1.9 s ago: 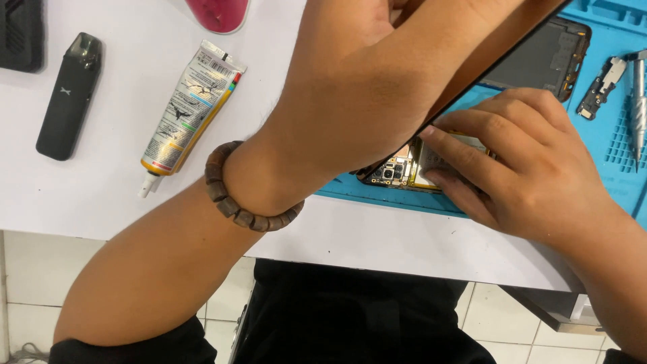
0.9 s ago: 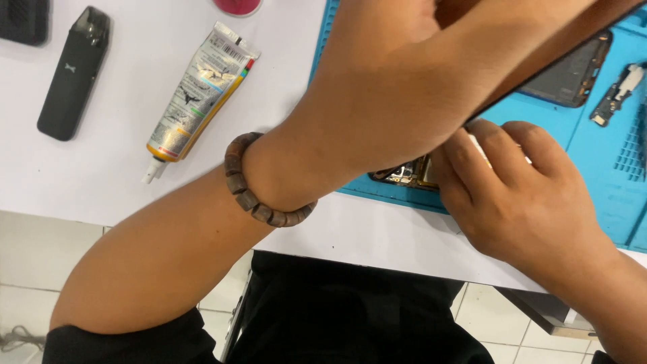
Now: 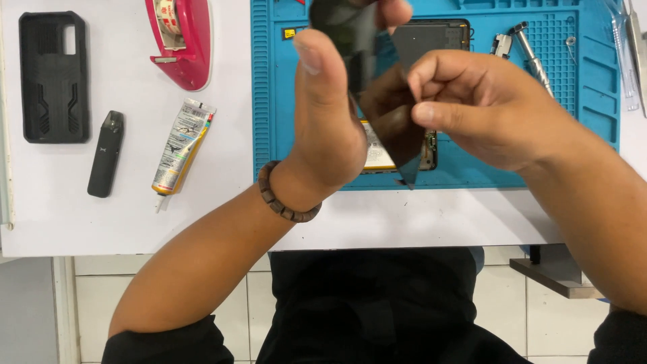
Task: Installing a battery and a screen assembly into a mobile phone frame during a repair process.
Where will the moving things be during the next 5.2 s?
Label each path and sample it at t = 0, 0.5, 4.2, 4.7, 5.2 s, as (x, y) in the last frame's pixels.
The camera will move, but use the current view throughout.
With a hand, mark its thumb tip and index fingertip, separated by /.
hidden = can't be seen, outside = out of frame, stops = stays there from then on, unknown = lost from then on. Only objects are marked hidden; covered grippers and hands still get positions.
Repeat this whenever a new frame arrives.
black phone screen assembly: (376, 86) (416, 75) hidden hidden hidden
open phone frame with battery and circuit board: (379, 150) (385, 151) (372, 162) stops
left hand: (309, 41)/(392, 30) (399, 180)/(413, 127) (454, 196)/(432, 149) (451, 194)/(429, 152) (457, 199)/(434, 149)
right hand: (422, 113)/(413, 100) (471, 74)/(465, 69) unknown

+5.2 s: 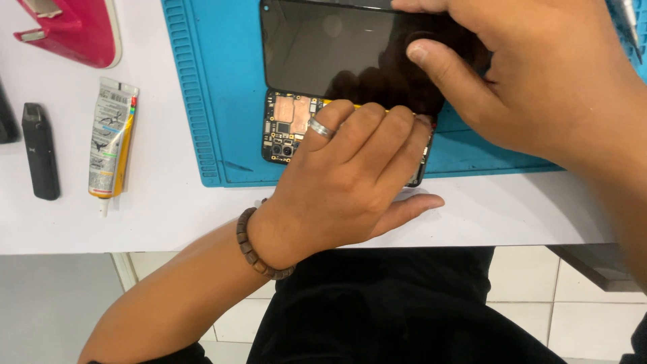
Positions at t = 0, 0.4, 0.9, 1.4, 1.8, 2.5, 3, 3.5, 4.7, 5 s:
left hand: (447, 202)/(421, 125) (420, 216)/(394, 132) (300, 211)/(276, 181) (326, 253)/(299, 184) (330, 258)/(308, 179) (329, 253)/(310, 175) (330, 252)/(311, 175) (331, 251)/(312, 176) (345, 253)/(313, 183) (337, 255)/(311, 181)

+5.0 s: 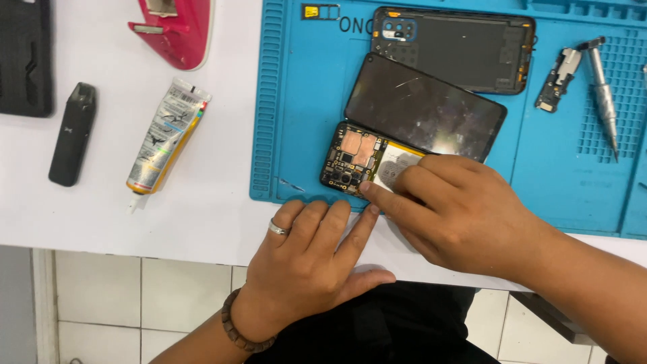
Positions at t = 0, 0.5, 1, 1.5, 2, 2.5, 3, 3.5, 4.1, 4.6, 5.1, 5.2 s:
left hand: (396, 279)/(370, 209) (395, 278)/(367, 208) (396, 279)/(368, 208) (369, 257)/(356, 199) (422, 29)/(421, 1) (379, 65)/(376, 25) (380, 78)/(373, 22) (401, 86)/(415, 20) (405, 94)/(425, 22) (405, 95)/(430, 33) (392, 102)/(442, 28) (393, 101)/(446, 29)
right hand: (388, 205)/(366, 186) (388, 206)/(366, 186) (388, 206)/(365, 185) (418, 201)/(401, 182) (526, 90)/(518, 72) (503, 113)/(515, 77) (500, 113)/(499, 75) (508, 104)/(497, 104) (496, 110)/(490, 112) stops

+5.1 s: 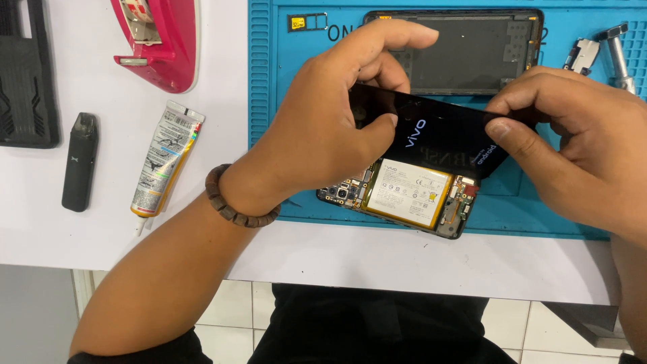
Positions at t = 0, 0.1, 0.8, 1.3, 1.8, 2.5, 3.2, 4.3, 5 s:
left hand: (384, 120)/(430, 44) (385, 119)/(434, 44) (392, 117)/(433, 47) (387, 116)/(439, 49) (395, 111)/(439, 54) (392, 126)/(439, 50) (394, 129)/(427, 48) (395, 126)/(427, 59) (376, 120)/(401, 28)

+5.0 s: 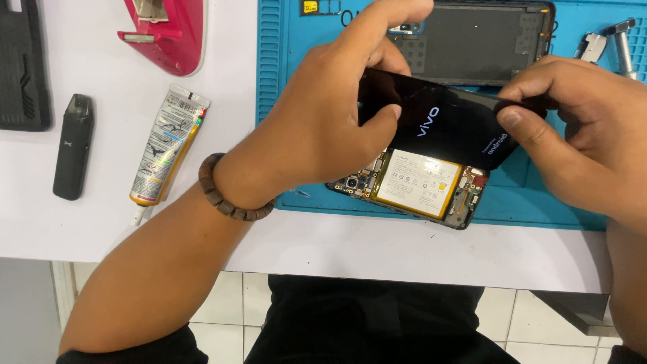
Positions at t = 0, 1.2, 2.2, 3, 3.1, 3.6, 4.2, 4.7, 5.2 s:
left hand: (392, 109)/(425, 14) (407, 116)/(434, 47) (415, 106)/(437, 61) (412, 120)/(437, 54) (413, 117)/(437, 56) (416, 106)/(437, 59) (413, 107)/(436, 47) (411, 120)/(440, 44) (415, 110)/(439, 54)
right hand: (510, 107)/(504, 108) (445, 110)/(447, 98) (440, 118)/(442, 97) (444, 103)/(448, 98) (445, 108)/(446, 97) (444, 109)/(448, 96) (447, 115)/(445, 95) (445, 105)/(451, 96) (447, 117)/(446, 97)

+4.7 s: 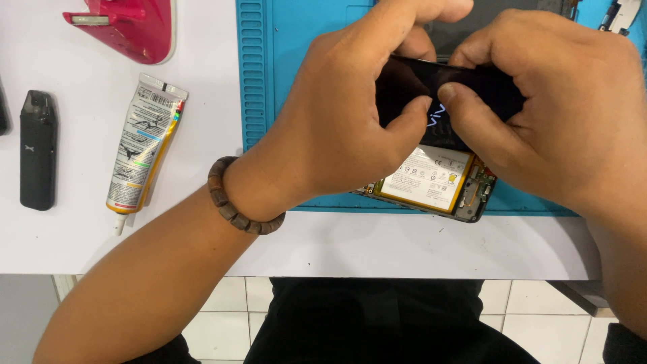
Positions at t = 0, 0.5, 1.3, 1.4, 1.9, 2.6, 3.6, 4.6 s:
left hand: (419, 105)/(457, 11) (424, 94)/(454, 25) (433, 86)/(455, 31) (434, 84)/(455, 32) (419, 110)/(456, 16) (419, 95)/(413, 55) (427, 99)/(417, 70) (428, 100)/(421, 71)
right hand: (455, 85)/(463, 74) (458, 98)/(458, 75) (450, 95)/(462, 76) (450, 96)/(461, 75) (451, 97)/(468, 79) (453, 93)/(465, 79) (456, 87)/(465, 77) (461, 87)/(466, 75)

